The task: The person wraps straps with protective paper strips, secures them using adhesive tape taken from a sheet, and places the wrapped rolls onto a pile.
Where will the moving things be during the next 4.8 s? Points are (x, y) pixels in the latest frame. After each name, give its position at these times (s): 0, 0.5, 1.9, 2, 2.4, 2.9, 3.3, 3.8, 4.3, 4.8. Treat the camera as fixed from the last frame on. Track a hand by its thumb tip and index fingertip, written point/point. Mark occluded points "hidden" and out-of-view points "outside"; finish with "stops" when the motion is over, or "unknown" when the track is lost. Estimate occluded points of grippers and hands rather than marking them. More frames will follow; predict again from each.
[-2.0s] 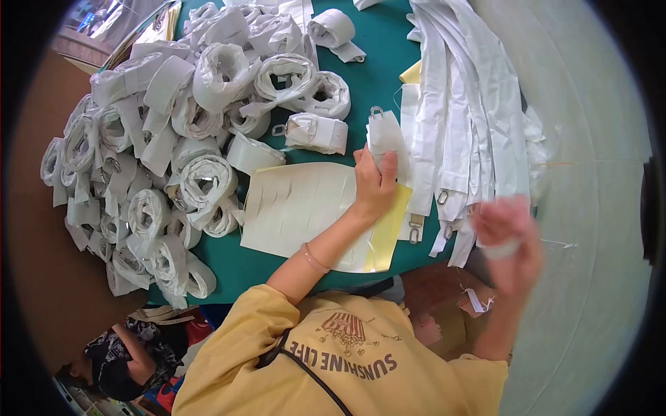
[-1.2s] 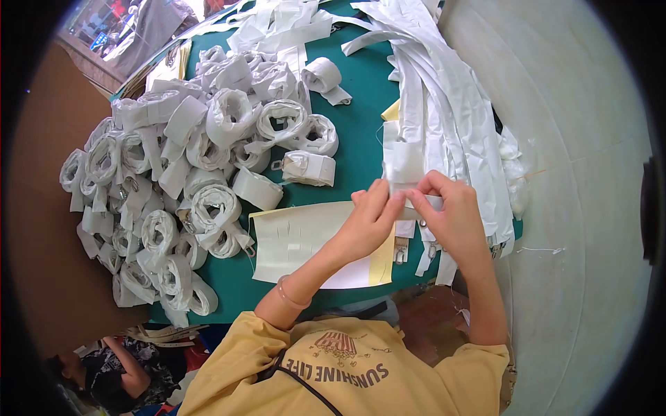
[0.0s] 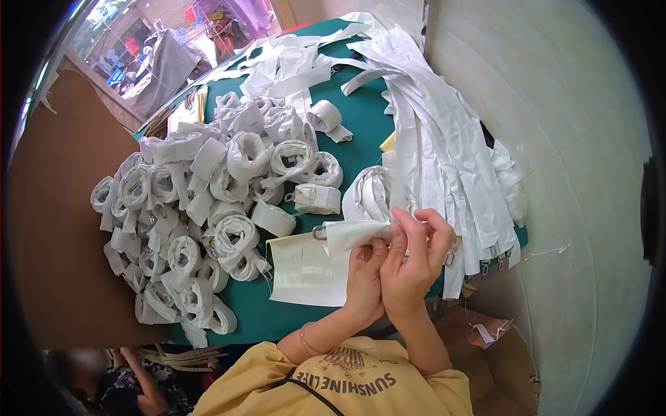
white paper-wrapped strap roll with metal clasp: (366, 206) (374, 213) (394, 245) (395, 246) (370, 231) (368, 255) (366, 260) (369, 265) (358, 284) (113, 134)
strip of adhesive tape: (412, 166) (415, 178) (397, 270) (396, 275) (384, 260) (386, 267) (404, 292) (389, 265) hidden hidden
left hand: (379, 240)/(387, 229) (377, 261)/(357, 221) (401, 230)/(375, 220) (399, 231)/(377, 224) (368, 187)/(377, 212) (381, 210)/(384, 233) (381, 264)/(379, 265) (373, 298)/(373, 262) (366, 317)/(356, 270) (111, 154)/(103, 137)
right hand: (396, 226)/(407, 213) (385, 254)/(405, 231) (394, 223)/(383, 226) (397, 222)/(384, 224) (382, 272)/(397, 221) (405, 252)/(391, 246) (395, 273)/(392, 270) (389, 279)/(404, 278) (365, 280)/(366, 257) (476, 158)/(472, 148)

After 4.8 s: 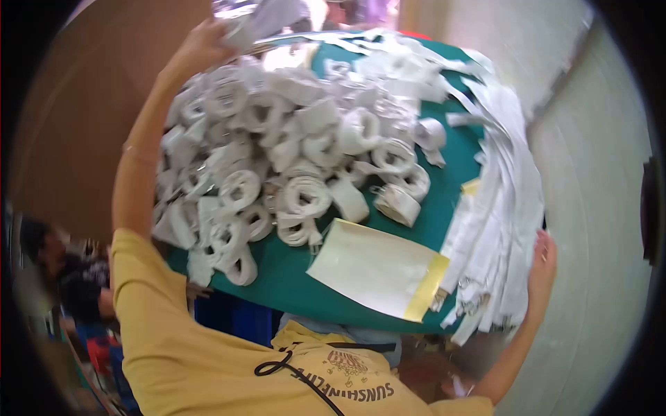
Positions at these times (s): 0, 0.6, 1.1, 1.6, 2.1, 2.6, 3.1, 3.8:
white paper-wrapped strap roll with metal clasp: (239, 33) (225, 73) stops
white paper-wrapped strap with metal clasp: hidden (477, 247) (488, 261) (547, 283) (516, 235) (509, 249) (515, 326) (459, 325)
left hand: (223, 51)/(223, 29) (436, 257)/(439, 246) (466, 263)/(508, 252) (535, 285)/(560, 276) (523, 378)/(496, 203) (546, 298)/(604, 289) unknown
right hand: (541, 240)/(540, 230) (481, 290)/(479, 298) (481, 298)/(477, 305) (579, 299)/(568, 331) (539, 236)/(556, 218) (536, 278)/(556, 274) (562, 384)/(577, 371) (495, 365)/(511, 375)

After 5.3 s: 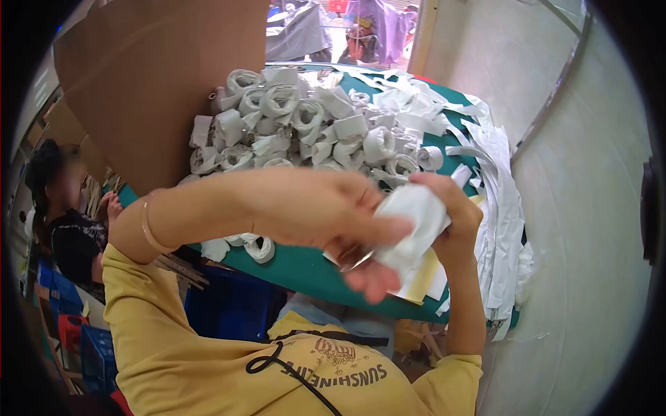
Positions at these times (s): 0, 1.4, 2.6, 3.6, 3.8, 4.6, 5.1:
white paper-wrapped strap with metal clasp: (408, 229) (549, 269) (558, 317) (516, 282) (499, 273) (397, 252) (444, 230)
yellow backing sheet of tape strips: (395, 272) (395, 272) (395, 272) (395, 272) (395, 272) (395, 272) (413, 296)
left hand: (413, 224)/(390, 273) (563, 259)/(545, 282) (572, 313)/(543, 329) (498, 324)/(501, 286) (478, 293)/(486, 280) (395, 253)/(394, 247) (445, 243)/(442, 230)
right hand: (420, 210)/(419, 178) (571, 281)/(575, 261) (563, 303)/(595, 279) (535, 289)/(529, 290) (523, 274)/(525, 272) (427, 297)/(437, 293) (453, 278)/(457, 277)

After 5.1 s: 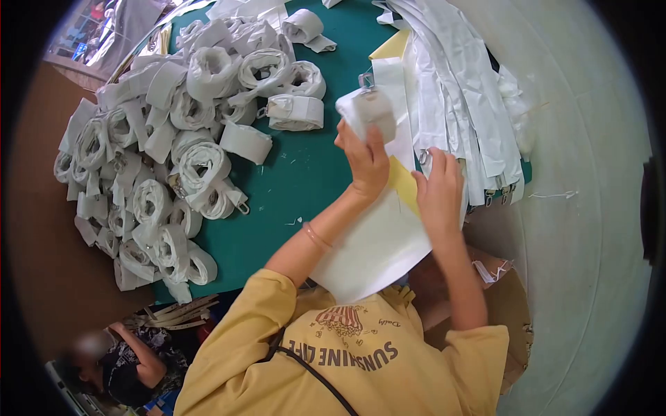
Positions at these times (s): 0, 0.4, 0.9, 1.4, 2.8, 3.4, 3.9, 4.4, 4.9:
white paper-wrapped strap with metal clasp: (366, 114) (357, 103) (332, 136) (360, 116) (331, 120) (328, 141) (346, 142) (345, 152) (399, 138)
yellow backing sheet of tape strips: (373, 234) (364, 226) (339, 218) (342, 227) stops
strip of adhesive tape: hidden (375, 185) (377, 200) (504, 169) (384, 99) hidden hidden hidden hidden
left hand: (378, 133)/(364, 115) (355, 118)/(347, 107) (335, 153)/(318, 133) (364, 134)/(351, 115) (332, 180)/(327, 146) (333, 201)/(327, 172) (357, 193)/(326, 131) (344, 204)/(319, 132) (334, 178)/(325, 168)
right hand: (419, 177)/(425, 172) (374, 192)/(382, 177) (401, 171)/(394, 172) (511, 89)/(473, 106) (371, 168)/(376, 140) (351, 212)/(352, 170) (359, 205)/(354, 170) (357, 216)/(352, 160) (402, 120)/(383, 123)

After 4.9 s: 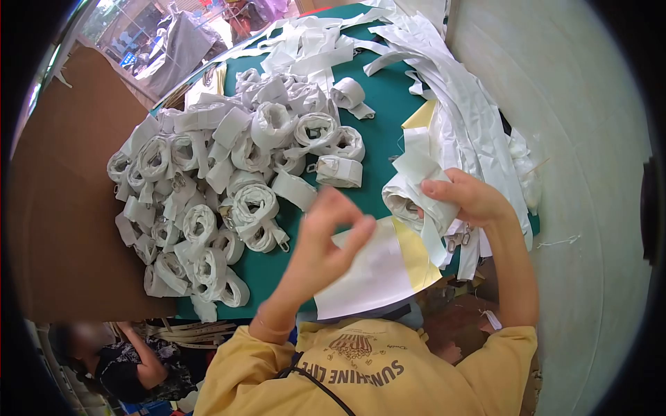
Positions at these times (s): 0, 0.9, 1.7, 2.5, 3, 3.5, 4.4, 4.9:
white paper-wrapped strap with metal clasp: (419, 198) (403, 213) (395, 214) (382, 230) (156, 166) (118, 167) (207, 122) (207, 122)
white paper-wrapped strap with metal clasp: hidden hidden hidden hidden hidden hidden (459, 145) (425, 146)
strip of adhesive tape: hidden (421, 241) (433, 256) (400, 218) hidden hidden hidden hidden
left hand: (374, 222)/(368, 215) (403, 193)/(403, 193) (405, 213)/(392, 202) (398, 234)/(372, 229) (153, 177)/(147, 179) (121, 185)/(119, 179) (428, 138)/(462, 112) (398, 144)/(418, 121)
right hand: (421, 186)/(409, 187) (426, 248)/(457, 221) (435, 243)/(432, 240) (411, 213)/(413, 207) (455, 168)/(457, 172) (449, 181)/(464, 171) (474, 117)/(453, 131) (408, 145)/(407, 114)

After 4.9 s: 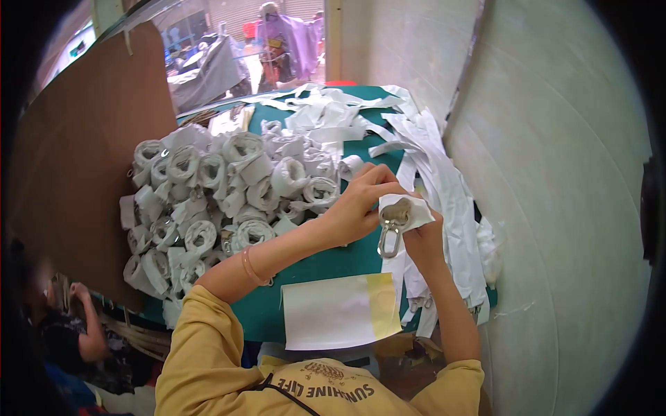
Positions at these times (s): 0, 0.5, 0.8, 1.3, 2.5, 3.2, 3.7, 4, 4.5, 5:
white paper-wrapped strap with metal clasp: (406, 213) (341, 175) (348, 175) (388, 208) (467, 180) (468, 152) (536, 198) (526, 286) (512, 241) (469, 249)
left hand: (389, 209)/(405, 196) (331, 160)/(340, 156) (332, 158)/(338, 150) (352, 233)/(349, 148) (429, 173)/(419, 167) (463, 76)/(476, 112) (544, 171)/(523, 178) (499, 331)/(494, 281) (538, 212)/(532, 242) (468, 313)/(456, 264)
right hand: (395, 212)/(399, 191) (352, 220)/(351, 203) (355, 220)/(358, 209) (377, 218)/(377, 205) (539, 228)/(486, 216) (464, 241)/(459, 243) (490, 351)/(471, 327) (596, 285)/(552, 272) (480, 277)/(484, 264) (499, 276)/(499, 256)

